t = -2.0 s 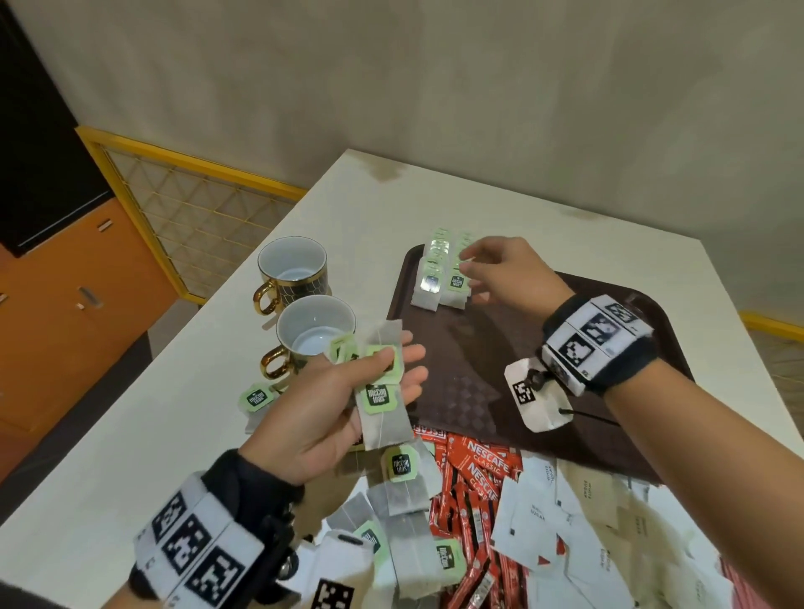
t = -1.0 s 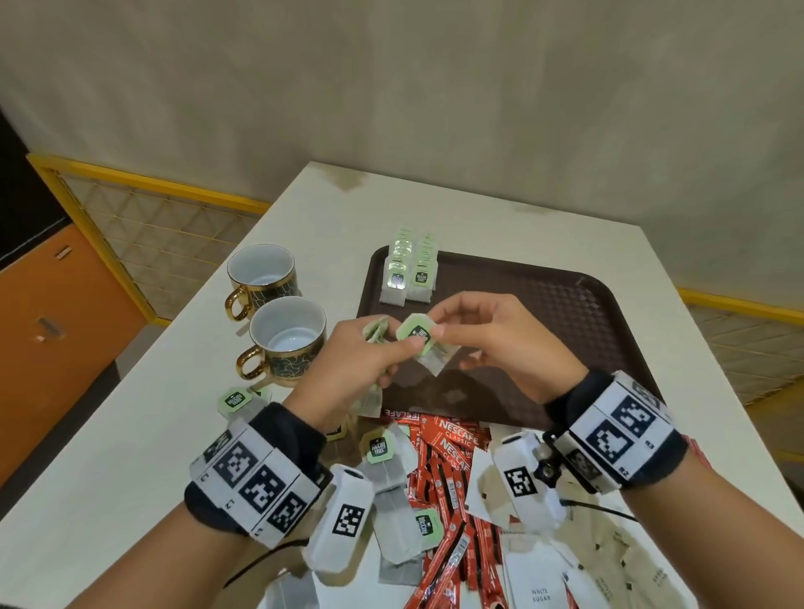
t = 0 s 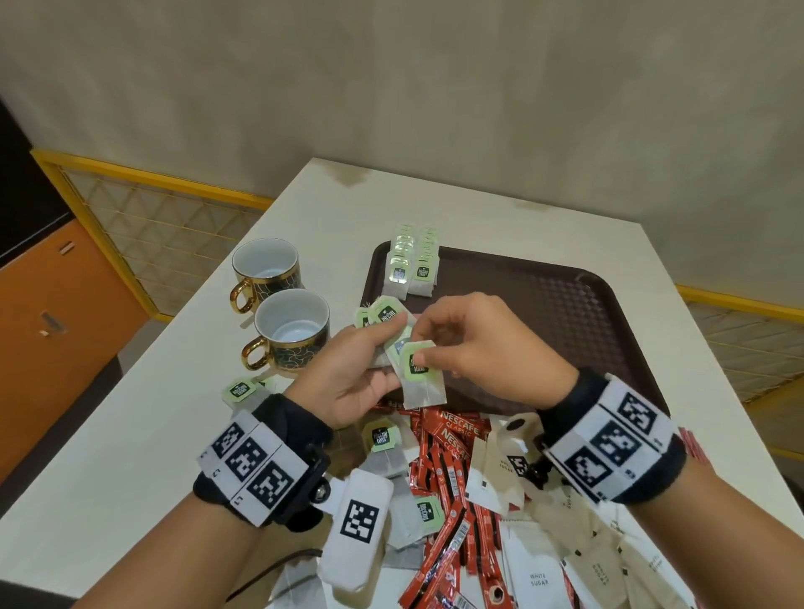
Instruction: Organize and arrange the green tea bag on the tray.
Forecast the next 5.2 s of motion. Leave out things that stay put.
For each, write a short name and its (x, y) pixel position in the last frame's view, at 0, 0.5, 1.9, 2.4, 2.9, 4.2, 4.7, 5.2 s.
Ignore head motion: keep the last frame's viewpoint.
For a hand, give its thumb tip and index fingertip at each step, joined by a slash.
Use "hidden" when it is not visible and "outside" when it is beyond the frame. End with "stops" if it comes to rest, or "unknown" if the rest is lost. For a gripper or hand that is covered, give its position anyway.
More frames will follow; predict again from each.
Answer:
bunch of green tea bags: (383, 324) (362, 328) (337, 342) (342, 349) (364, 352) (344, 354) (348, 328) (391, 296)
green-tagged tea bag: (421, 373) (431, 314) (393, 290) (395, 283) (391, 278) hidden hidden hidden
green-tagged tea bag: hidden hidden (349, 345) (357, 351) (409, 332) (392, 285) hidden hidden
left hand: (407, 320)/(425, 323) (368, 316)/(392, 316) (347, 334)/(369, 327) (354, 345)/(371, 335) (385, 336)/(404, 338) (358, 349)/(366, 338) (365, 339)/(366, 318) (300, 383)/(304, 354)
right hand: (410, 357)/(412, 350) (432, 306)/(431, 300) (401, 284)/(400, 277) (394, 261)/(404, 257) (408, 321)/(402, 313) (390, 299)/(388, 270) (355, 317)/(358, 312) (406, 290)/(407, 285)

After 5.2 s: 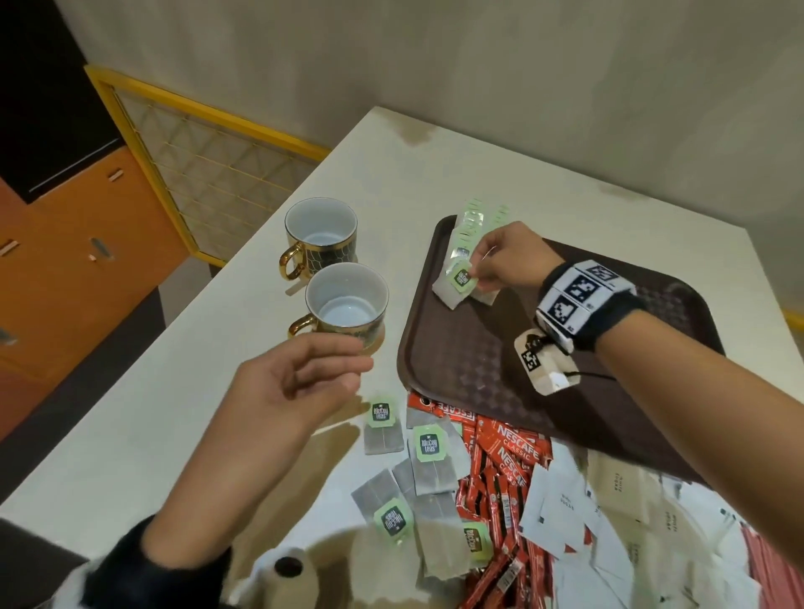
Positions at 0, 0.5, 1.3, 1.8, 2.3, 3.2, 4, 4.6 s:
green-tagged tea bag: (431, 457) (431, 457) (431, 457) (431, 457) (431, 457) (428, 463) (475, 372) (519, 351)
bunch of green tea bags: hidden hidden hidden hidden hidden hidden (385, 373) (457, 385)
green-tagged tea bag: (382, 424) (382, 424) (382, 424) (382, 424) (382, 424) hidden (385, 370) (441, 382)
left hand: (355, 384)/(363, 350) (309, 407)/(322, 383) (316, 411)/(330, 389) (318, 409)/(333, 392) (332, 411)/(346, 396) (392, 424)/(392, 392) (407, 361)/(398, 359) (505, 402)/(492, 390)
right hand: (471, 277)/(474, 272) (449, 288)/(466, 268) (434, 294)/(468, 254) (434, 290)/(468, 248) (473, 304)/(505, 251) (435, 478)/(451, 436) (460, 394)/(451, 365) (517, 338)/(466, 349)

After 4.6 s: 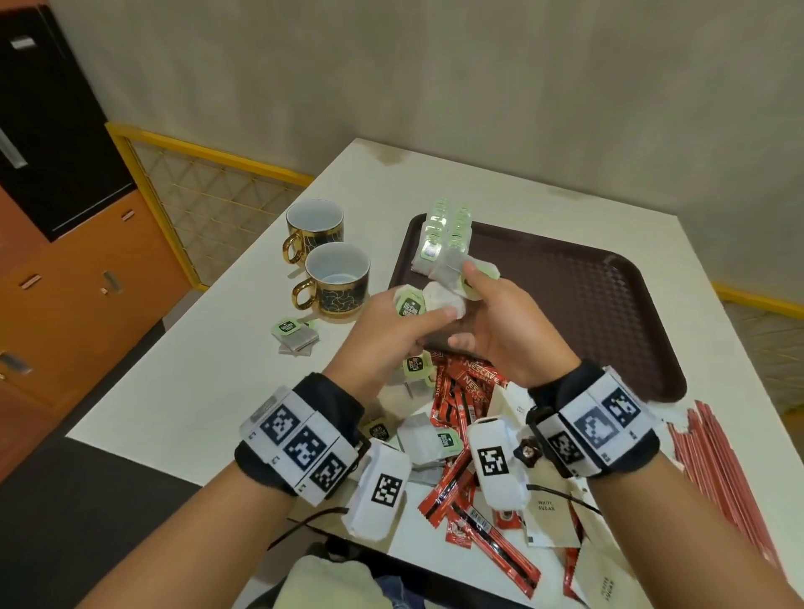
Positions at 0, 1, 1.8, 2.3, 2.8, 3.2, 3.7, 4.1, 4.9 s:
bunch of green tea bags: (421, 304) (340, 294) (282, 328) (258, 326) (233, 333) (230, 327) (211, 314) (208, 333) (234, 344)
green-tagged tea bag: (412, 367) (412, 367) (386, 365) (355, 379) (327, 391) stops
green-tagged tea bag: (375, 427) (375, 427) (375, 427) (376, 441) (301, 318) (239, 332) (222, 325) (219, 339) hidden
green-tagged tea bag: (294, 334) (294, 334) (294, 334) (294, 334) (294, 334) (294, 334) (297, 353) (297, 345) hidden
left hand: (455, 309)/(448, 309) (369, 285)/(365, 282) (305, 307)/(318, 296) (283, 301)/(294, 293) (236, 278)/(270, 298) (248, 304)/(270, 300) (228, 293)/(236, 271) (232, 308)/(234, 295) (243, 309)/(254, 305)
right hand: (459, 263)/(427, 282) (380, 293)/(361, 300) (394, 378)/(387, 353) (380, 415)/(375, 409) (302, 318)/(311, 307) (270, 313)/(268, 294) (292, 353)/(288, 338) (298, 346)/(310, 354) (345, 398)/(325, 377)

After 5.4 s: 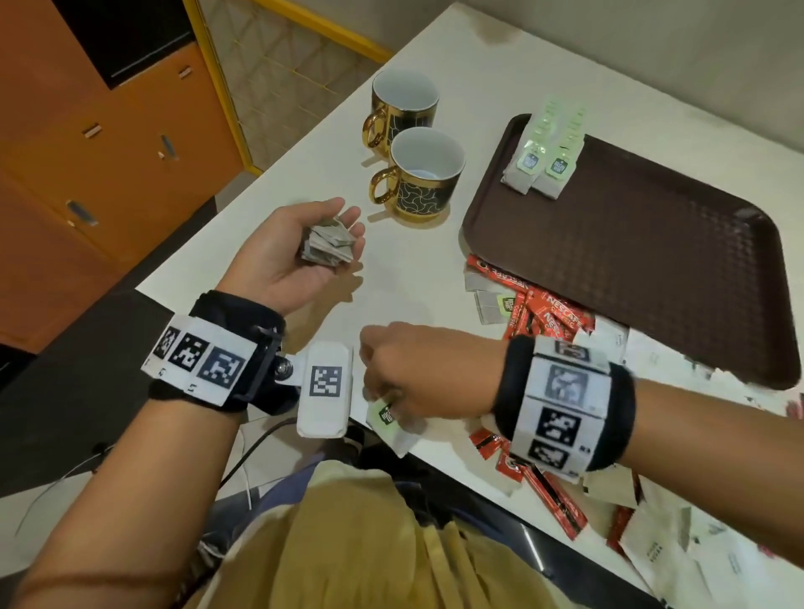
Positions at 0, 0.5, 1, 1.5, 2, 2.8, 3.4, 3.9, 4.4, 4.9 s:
bunch of green tea bags: (328, 244) (353, 241) (399, 258) (423, 253) (502, 252) (504, 246) (493, 239) (489, 255) (501, 242) (503, 237)
green-tagged tea bag: (393, 424) (478, 338) (459, 383) (512, 272) (541, 247) (576, 229) (607, 220) (575, 247) (603, 221) (579, 212)
green-tagged tea bag: hidden hidden hidden hidden hidden hidden (560, 235) (557, 227) (554, 218) hidden
left hand: (348, 205)/(356, 205) (377, 201)/(384, 198) (427, 219)/(430, 213) (450, 231)/(456, 209) (549, 255)/(541, 251) (541, 238)/(554, 231) (525, 231)/(543, 216) (527, 247)/(558, 229) (539, 243)/(567, 215) (536, 243)/(577, 223)
right hand: (396, 403)/(381, 400) (482, 339)/(488, 308) (468, 386)/(476, 347) (513, 292)/(520, 279) (537, 273)/(537, 247) (588, 249)/(580, 237) (596, 239)/(597, 215) (564, 266)/(564, 220) (586, 231)/(594, 221) (567, 223)/(575, 214)

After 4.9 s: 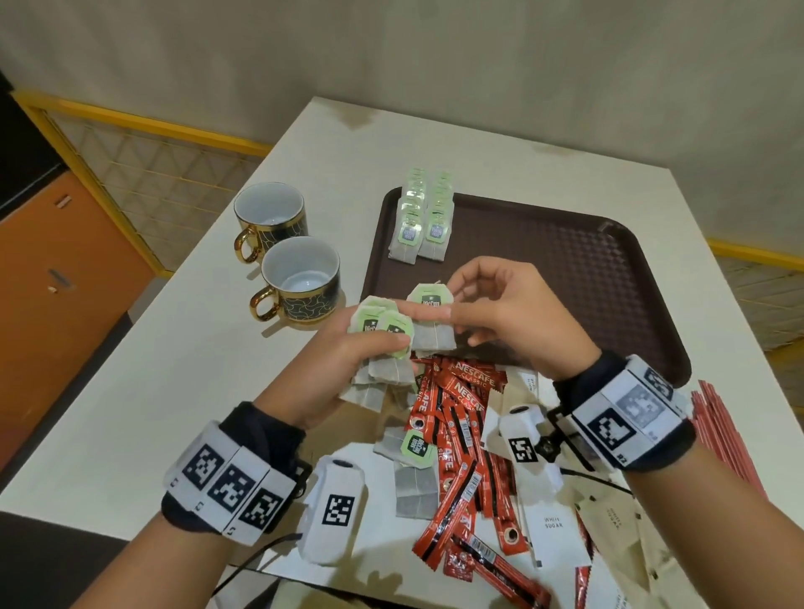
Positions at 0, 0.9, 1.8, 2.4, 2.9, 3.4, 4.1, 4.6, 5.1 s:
bunch of green tea bags: (379, 344) (364, 317) (347, 331) (342, 335) (344, 335) (390, 317) (388, 330) (373, 317) (356, 321)
green-tagged tea bag: (431, 315) (443, 237) (433, 240) (433, 240) (433, 240) (433, 240) (433, 240) (433, 240) hidden
green-tagged tea bag: hidden hidden hidden hidden hidden (406, 266) (449, 293) (457, 239) (448, 207)
left hand: (410, 342)/(443, 313) (380, 306)/(403, 284) (361, 322)/(382, 300) (359, 323)/(378, 303) (362, 310)/(374, 294) (398, 260)/(423, 278) (425, 288)/(434, 291) (410, 295)/(410, 288) (386, 292)/(391, 288)
right hand: (439, 308)/(446, 295) (445, 240)/(446, 231) (413, 238)/(416, 228) (424, 253)/(423, 252) (406, 246)/(404, 245) (400, 288)/(402, 277) (440, 301)/(445, 290) (457, 250)/(463, 253) (457, 222)/(457, 223)

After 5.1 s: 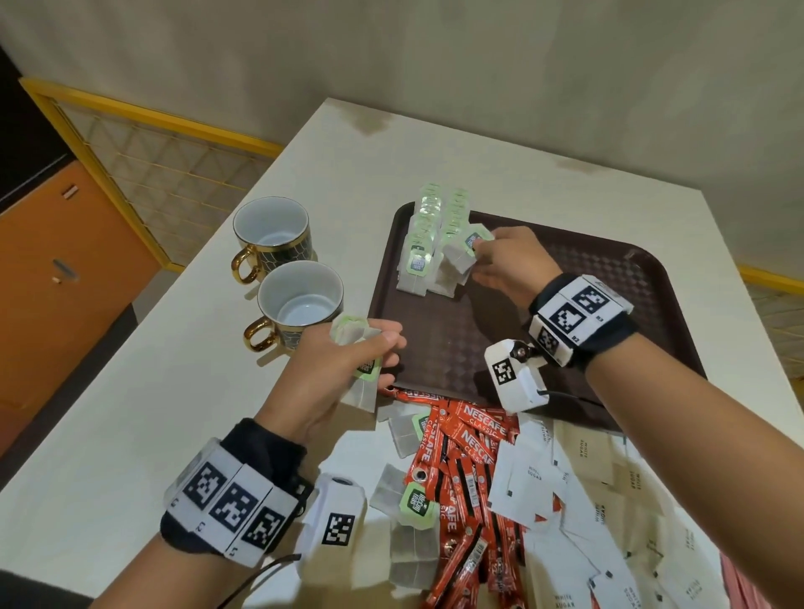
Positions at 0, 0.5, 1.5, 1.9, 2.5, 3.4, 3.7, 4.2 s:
bunch of green tea bags: (358, 360) (355, 364) (337, 367) (349, 372) (351, 383) (357, 386) (354, 382) (386, 357)
green-tagged tea bag: (466, 247) (448, 272) (437, 277) (432, 280) (432, 280) (432, 280) (432, 280) hidden
green-tagged tea bag: hidden hidden (417, 289) (405, 275) (401, 277) (409, 278) stops
left hand: (392, 330)/(397, 324) (388, 331)/(395, 326) (368, 332)/(376, 325) (372, 335)/(386, 329) (373, 347)/(387, 339) (370, 345)/(393, 343) (367, 346)/(390, 336) (396, 340)/(412, 323)
right hand: (473, 248)/(472, 249) (458, 272)/(455, 267) (431, 284)/(425, 276) (423, 274)/(421, 265) (408, 282)/(413, 266) (470, 210)/(473, 228) (455, 201)/(449, 216) (428, 275)/(422, 277)

